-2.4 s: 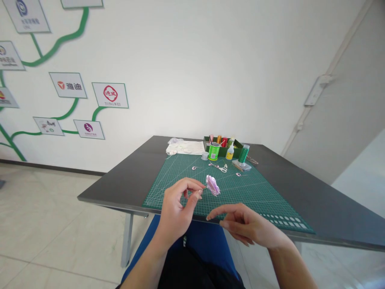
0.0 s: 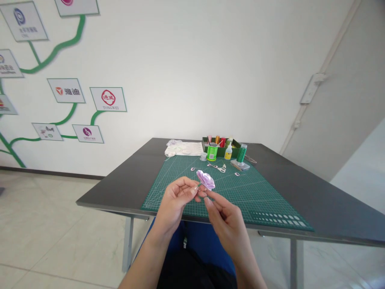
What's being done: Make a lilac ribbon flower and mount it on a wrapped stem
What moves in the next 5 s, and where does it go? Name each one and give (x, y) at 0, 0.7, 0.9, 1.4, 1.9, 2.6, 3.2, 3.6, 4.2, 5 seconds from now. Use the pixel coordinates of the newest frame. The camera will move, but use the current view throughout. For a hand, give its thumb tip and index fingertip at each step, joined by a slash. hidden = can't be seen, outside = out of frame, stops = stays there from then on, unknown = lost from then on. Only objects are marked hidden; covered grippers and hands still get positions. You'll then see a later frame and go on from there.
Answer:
lilac ribbon flower on wire stem: (206, 180) (211, 183) (213, 184) (210, 184) (220, 195) (209, 185) (216, 191) (211, 187) (205, 181) (208, 185)
left hand: (203, 188)/(197, 191) (198, 187)/(205, 190) (200, 189)/(203, 195) (195, 188)/(199, 197) (204, 196)/(207, 206) (195, 188)/(197, 197) (201, 193)/(204, 202) (196, 191)/(199, 199) (199, 187)/(194, 190) (203, 191)/(197, 195)
right hand: (202, 198)/(193, 194) (209, 201)/(198, 192) (212, 202)/(201, 192) (213, 213)/(199, 209) (213, 170)/(198, 173) (215, 225)/(199, 226) (216, 180)/(197, 183) (202, 185)/(192, 186) (213, 207)/(199, 203) (203, 206)/(195, 194)

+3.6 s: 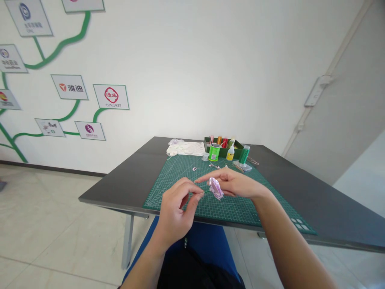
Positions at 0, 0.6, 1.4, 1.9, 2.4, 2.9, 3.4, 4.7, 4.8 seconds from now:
lilac ribbon flower on wire stem: (215, 188) (209, 181) (213, 185) (213, 189) (219, 197) (209, 186) (215, 185) (207, 177) (208, 178)
left hand: (200, 191)/(203, 199) (203, 187)/(198, 190) (208, 191)/(202, 196) (206, 194)/(201, 197) (206, 197)/(206, 204) (194, 188)/(197, 197) (200, 190)/(205, 199) (203, 186)/(197, 188) (204, 186)/(198, 188)
right hand: (206, 186)/(195, 186) (216, 208)/(202, 203) (207, 207)/(199, 194) (215, 215)/(200, 216) (210, 166)/(198, 167) (203, 207)/(194, 209) (220, 200)/(202, 203) (222, 186)/(219, 182) (224, 186)/(225, 182)

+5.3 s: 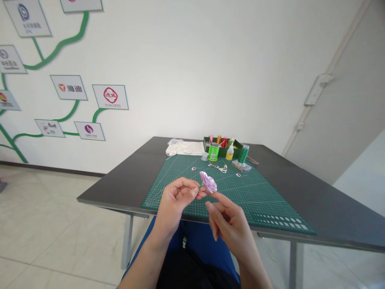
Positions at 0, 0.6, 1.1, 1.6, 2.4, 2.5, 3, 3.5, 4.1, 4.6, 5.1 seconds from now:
lilac ribbon flower on wire stem: (208, 181) (211, 187) (217, 194) (203, 178) (194, 172) (196, 172) (204, 177) (211, 180) (247, 177) (255, 185) (251, 185)
left hand: (202, 189)/(198, 191) (195, 188)/(200, 197) (200, 193)/(203, 202) (194, 184)/(193, 187) (194, 180)/(189, 182) (195, 180)/(191, 182) (199, 184)/(194, 186) (203, 185)/(203, 187) (213, 190)/(213, 197) (219, 154)/(218, 149) unknown
right hand: (205, 201)/(196, 192) (211, 211)/(197, 213) (205, 163)/(195, 166) (204, 210)/(196, 212) (239, 183)/(241, 184) (234, 183)/(234, 183) (191, 184)/(191, 182) (201, 181)/(201, 182) (239, 178)/(238, 179) (246, 186)/(244, 187) (243, 185)/(241, 187)

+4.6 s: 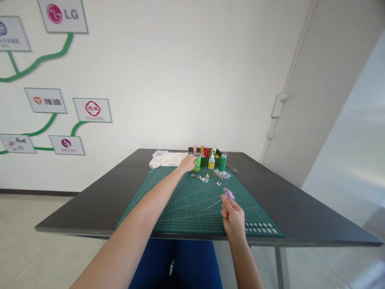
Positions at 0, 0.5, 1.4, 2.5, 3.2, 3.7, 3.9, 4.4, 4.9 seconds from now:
lilac ribbon flower on wire stem: (229, 194) (225, 194) (226, 194) (203, 189) (193, 197) (190, 198) (187, 199) (186, 200) (183, 196)
bright green can: (197, 164) (194, 168) (187, 176) stops
dark stem stick: hidden hidden hidden (181, 206) (167, 223) (173, 210) (173, 210) (173, 211) (169, 206)
right hand: (221, 196)/(220, 197) (218, 194)/(218, 196) (218, 195)/(219, 196) (191, 189)/(194, 192) (182, 200)/(182, 202) (180, 202)/(180, 206) (178, 204)/(178, 210) (178, 204)/(176, 206) (181, 216)/(172, 218)

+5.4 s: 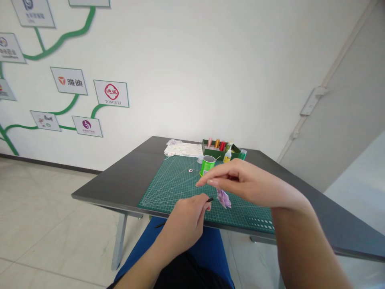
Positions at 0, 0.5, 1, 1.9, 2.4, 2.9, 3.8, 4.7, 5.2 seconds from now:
lilac ribbon flower on wire stem: (223, 197) (214, 190) (209, 181) (190, 171) (201, 176) (205, 180) (200, 177) (198, 177) (207, 182)
dark stem stick: (206, 201) (199, 194) (197, 189) (188, 182) (194, 186) (195, 190) (186, 190) (194, 188) (199, 193)
left hand: (203, 204)/(209, 212) (199, 195)/(202, 208) (198, 187)/(201, 199) (192, 182)/(195, 191) (194, 187)/(197, 202) (196, 189)/(194, 198) (189, 187)/(191, 193) (198, 188)/(192, 191) (206, 193)/(200, 195)
right hand: (206, 186)/(199, 188) (208, 197)/(206, 205) (209, 201)/(199, 211) (209, 204)/(200, 215) (212, 214)/(213, 225) (222, 226)/(228, 242) (205, 193)/(196, 200) (228, 192)/(226, 187) (209, 203)/(198, 204)

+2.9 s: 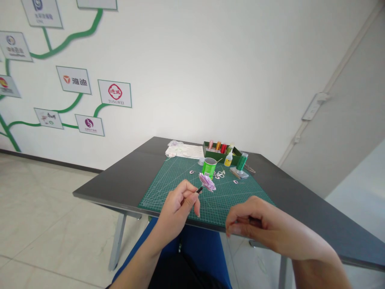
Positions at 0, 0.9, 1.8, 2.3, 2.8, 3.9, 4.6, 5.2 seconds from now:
lilac ribbon flower on wire stem: (207, 182) (202, 179) (200, 179) (209, 185) (213, 188) (213, 192) (220, 195) (217, 191)
dark stem stick: (197, 192) (187, 192) (196, 190) (201, 195) (200, 198) (187, 204) (193, 204) (193, 202)
left hand: (198, 191)/(196, 200) (191, 189)/(193, 195) (201, 191)/(194, 193) (208, 195)/(201, 197) (204, 199)/(203, 203) (197, 197)/(203, 204) (201, 201)/(209, 208) (198, 200)/(205, 205)
right hand: (224, 229)/(229, 245) (207, 196)/(198, 202) (229, 195)/(227, 190) (210, 206)/(199, 206) (215, 212)/(204, 215) (205, 198)/(202, 209) (235, 204)/(222, 220) (201, 184)/(199, 194)

